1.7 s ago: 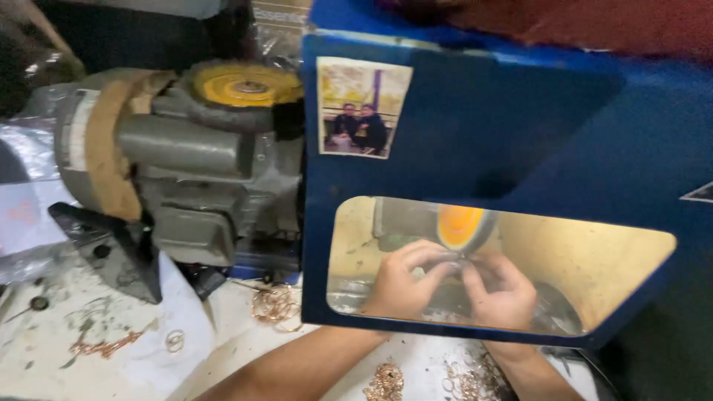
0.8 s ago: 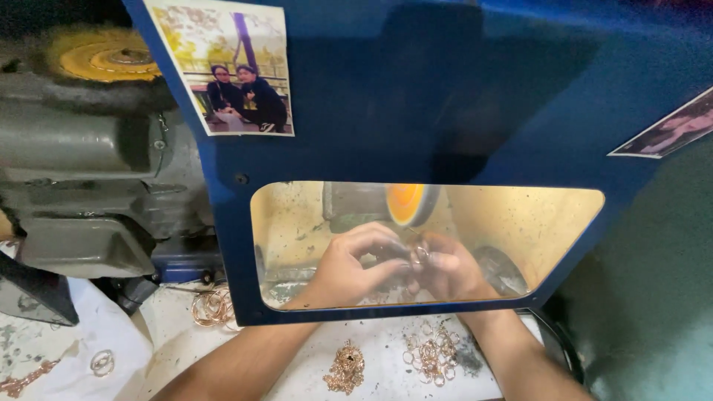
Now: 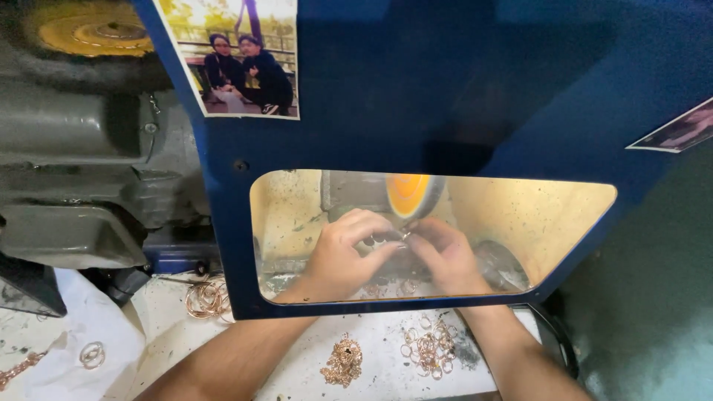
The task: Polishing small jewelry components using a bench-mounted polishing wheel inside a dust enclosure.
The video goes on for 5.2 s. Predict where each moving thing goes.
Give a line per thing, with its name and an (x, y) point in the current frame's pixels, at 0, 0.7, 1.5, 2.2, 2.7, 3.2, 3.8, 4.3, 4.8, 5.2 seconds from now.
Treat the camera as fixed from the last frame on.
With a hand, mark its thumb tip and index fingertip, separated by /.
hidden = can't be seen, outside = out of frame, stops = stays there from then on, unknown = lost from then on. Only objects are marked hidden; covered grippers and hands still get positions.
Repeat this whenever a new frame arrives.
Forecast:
small rose-gold ring: (405, 236) (404, 225) (399, 222) (414, 245) (410, 245) (409, 232) (402, 223) (420, 247) (419, 250) (408, 245)
left hand: (401, 243)/(397, 235) (398, 229)/(399, 226) (391, 219)/(397, 220) (407, 248)/(404, 243) (402, 242)/(402, 237) (394, 234)/(402, 227) (390, 222)/(398, 219) (410, 254)/(411, 246) (413, 248)/(415, 249) (401, 245)/(404, 241)
right hand: (406, 235)/(401, 227) (403, 228)/(402, 226) (393, 222)/(393, 220) (414, 253)/(418, 244) (410, 253)/(416, 245) (407, 243)/(412, 236) (397, 230)/(409, 230) (416, 263)/(423, 256) (416, 283)/(422, 256) (411, 252)/(414, 242)

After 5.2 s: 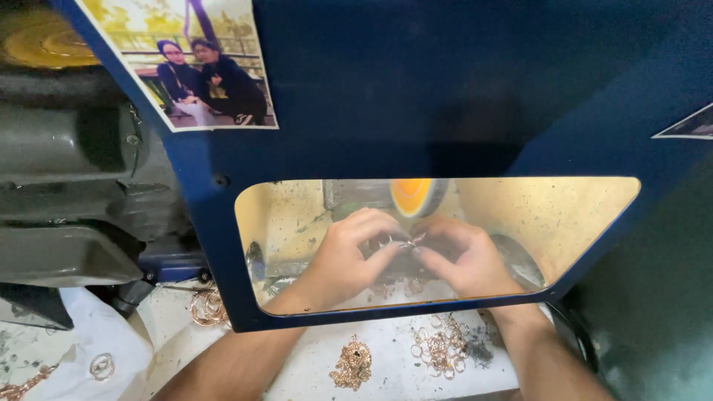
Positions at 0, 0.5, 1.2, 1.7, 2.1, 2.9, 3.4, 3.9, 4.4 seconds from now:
small rose-gold ring: (412, 243) (407, 228) (404, 216) hidden hidden hidden hidden hidden hidden
small rose-gold ring: hidden hidden hidden hidden hidden (433, 331) (442, 269) (405, 229) (414, 228)
left hand: (404, 244)/(407, 240) (401, 238)/(402, 220) (395, 215)/(398, 210) (396, 233)/(394, 229) (395, 235)/(391, 233) (397, 238)/(395, 236) (409, 260)/(409, 244) (392, 230)/(395, 221) (407, 235)/(411, 230)
right hand: (415, 249)/(419, 239) (410, 234)/(415, 227) (402, 222)/(407, 217) (435, 258)/(428, 254) (442, 284)/(440, 284) (439, 341)/(439, 326) (443, 275)/(446, 250) (407, 236)/(410, 220) (413, 232)/(423, 222)

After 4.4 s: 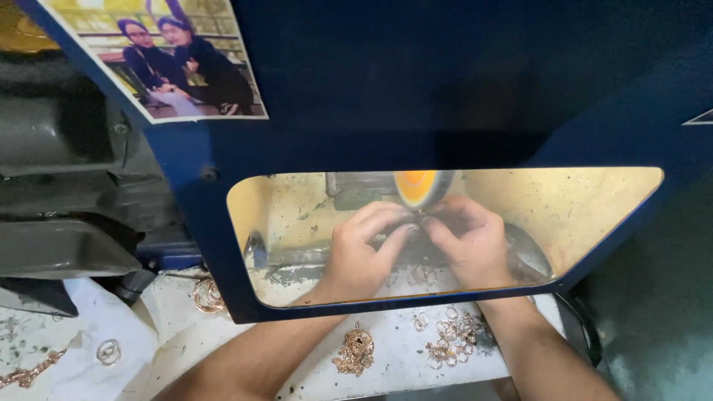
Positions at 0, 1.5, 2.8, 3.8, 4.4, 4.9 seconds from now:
right hand: (420, 220)/(430, 209) (420, 219)/(431, 204) (408, 214)/(427, 215) (410, 214)/(420, 206) (416, 219)/(428, 207) (422, 236)/(434, 228)

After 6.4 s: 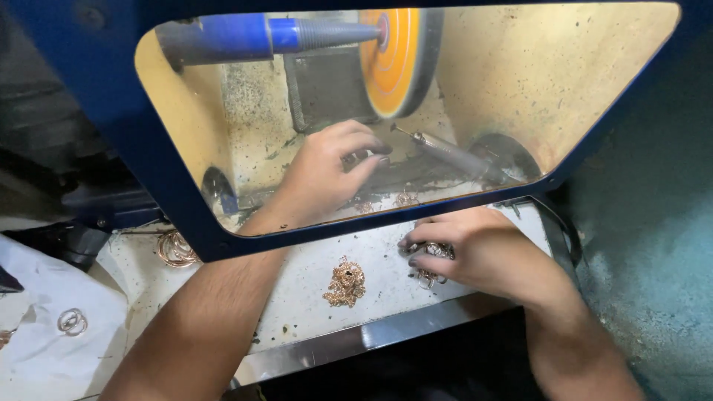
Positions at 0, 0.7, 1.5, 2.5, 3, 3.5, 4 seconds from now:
small rose-gold ring: hidden hidden (425, 250) (376, 137) (388, 138) (396, 136) (389, 138)
left hand: (382, 156)/(385, 150) (381, 159)/(385, 153) (383, 167)/(388, 159) (374, 143)/(376, 132) (384, 146)/(389, 136) (390, 149)/(396, 140) (385, 141)/(391, 133)
right hand: (416, 257)/(405, 245) (418, 243)/(407, 235) (433, 253)/(421, 247) (379, 153)/(383, 137) (384, 148)/(403, 129) (400, 146)/(401, 125) (385, 147)/(399, 133)

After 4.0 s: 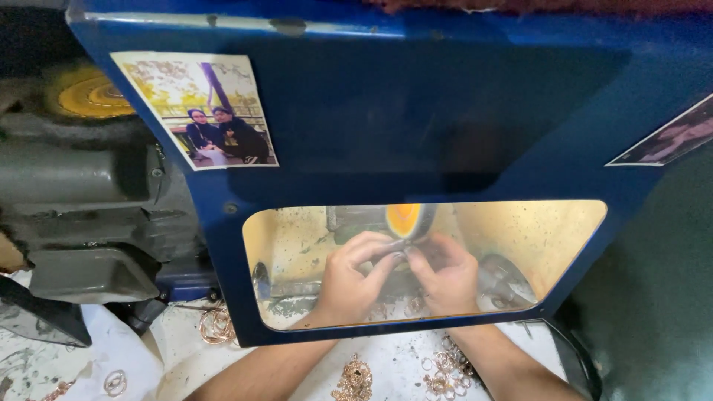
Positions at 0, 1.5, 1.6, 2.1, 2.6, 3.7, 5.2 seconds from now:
right hand: (402, 253)/(416, 242) (414, 259)/(419, 265) (406, 260)/(419, 249) (404, 244)/(414, 241) (405, 248)/(419, 243) (407, 267)/(424, 255) (428, 292)/(416, 278)

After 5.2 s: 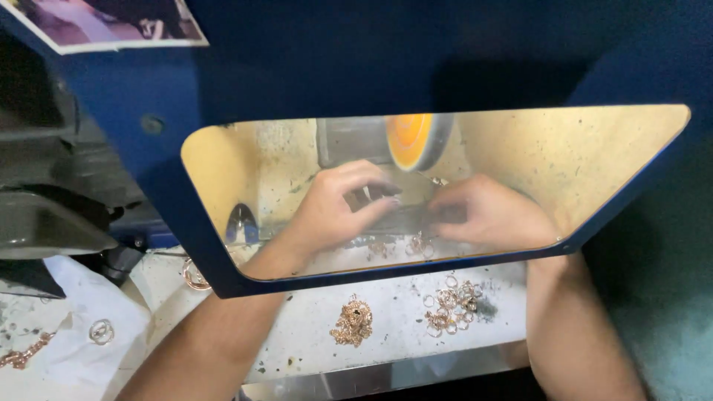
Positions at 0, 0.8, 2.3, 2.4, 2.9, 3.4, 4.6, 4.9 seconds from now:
small rose-gold ring: hidden hidden (456, 250) (436, 227) (354, 139) (367, 156) (367, 150) (369, 150)
green polishing compound bar: hidden hidden (354, 172) (354, 172) (354, 172) (374, 176) (412, 186) (390, 188)
left hand: (398, 201)/(398, 193) (396, 197)/(392, 194) (425, 248)/(421, 222) (432, 241)/(424, 223) (355, 140)/(343, 143) (370, 158)/(356, 155) (369, 150)/(363, 146) (372, 155)/(366, 146)
right hand: (433, 231)/(419, 216) (464, 244)/(455, 225) (461, 258)/(452, 252) (439, 224)/(437, 216) (387, 169)/(392, 145) (374, 190)/(375, 158) (407, 185)/(416, 168) (383, 197)/(398, 171)

